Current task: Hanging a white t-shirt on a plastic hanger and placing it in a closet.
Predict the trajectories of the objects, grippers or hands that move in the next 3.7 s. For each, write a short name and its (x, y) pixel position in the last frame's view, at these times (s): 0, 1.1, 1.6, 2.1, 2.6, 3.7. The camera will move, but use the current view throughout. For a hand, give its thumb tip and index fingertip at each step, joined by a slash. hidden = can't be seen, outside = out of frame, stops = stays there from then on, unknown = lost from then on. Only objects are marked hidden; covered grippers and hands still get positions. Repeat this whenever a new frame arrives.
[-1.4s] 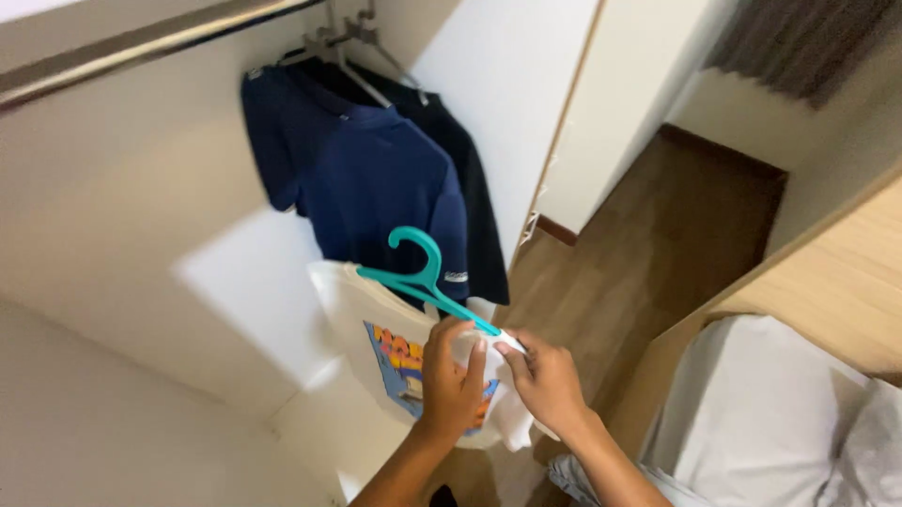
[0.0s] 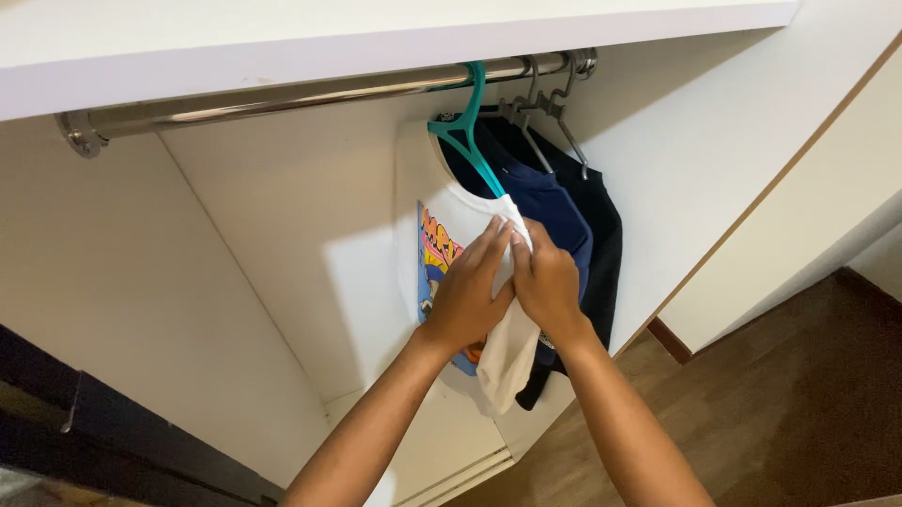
white printed t-shirt on teal hanger: (462, 246) (491, 237) (498, 230) (499, 244) (507, 242) (493, 241)
navy blue t-shirt on hanger: (547, 218) (547, 218) (567, 211) (540, 217) (536, 223) (550, 218)
left hand: (517, 279)/(510, 222) (534, 276)/(514, 230) (533, 269)/(500, 218) (523, 278)/(485, 219) (535, 270)/(497, 215) (542, 341)/(518, 301)
right hand: (518, 234)/(518, 217) (551, 283)/(543, 260) (573, 247)/(587, 212) (547, 239)/(546, 205) (532, 250)/(529, 210) (556, 344)/(560, 293)

